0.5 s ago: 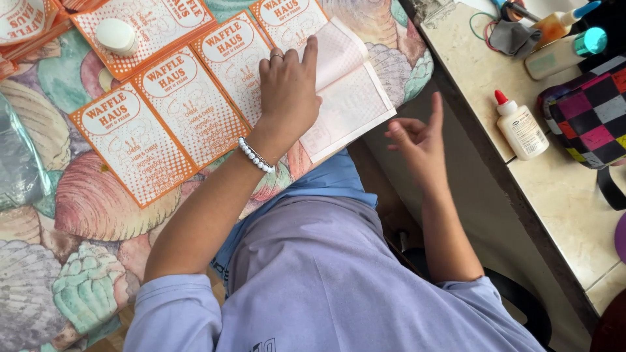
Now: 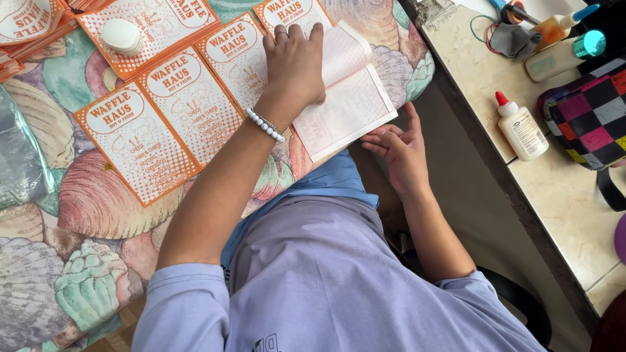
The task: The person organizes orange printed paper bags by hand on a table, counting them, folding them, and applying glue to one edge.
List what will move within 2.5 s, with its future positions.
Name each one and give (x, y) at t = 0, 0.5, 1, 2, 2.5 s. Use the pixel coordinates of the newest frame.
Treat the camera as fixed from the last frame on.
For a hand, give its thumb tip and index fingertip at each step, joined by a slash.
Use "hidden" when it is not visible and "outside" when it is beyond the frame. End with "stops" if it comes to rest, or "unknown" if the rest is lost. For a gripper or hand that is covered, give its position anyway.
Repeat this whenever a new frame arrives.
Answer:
orange and white printed paper bag: (346, 102) (361, 102) (362, 118) (325, 152) (312, 155)
left hand: (315, 91)/(317, 25) (373, 143)/(363, 65) (361, 93)/(340, 52) (285, 141)/(283, 138) (269, 140)/(271, 139)
right hand: (384, 130)/(407, 102) (395, 118)/(416, 94) (387, 117)/(445, 57) (361, 126)/(433, 64) (343, 117)/(359, 82)

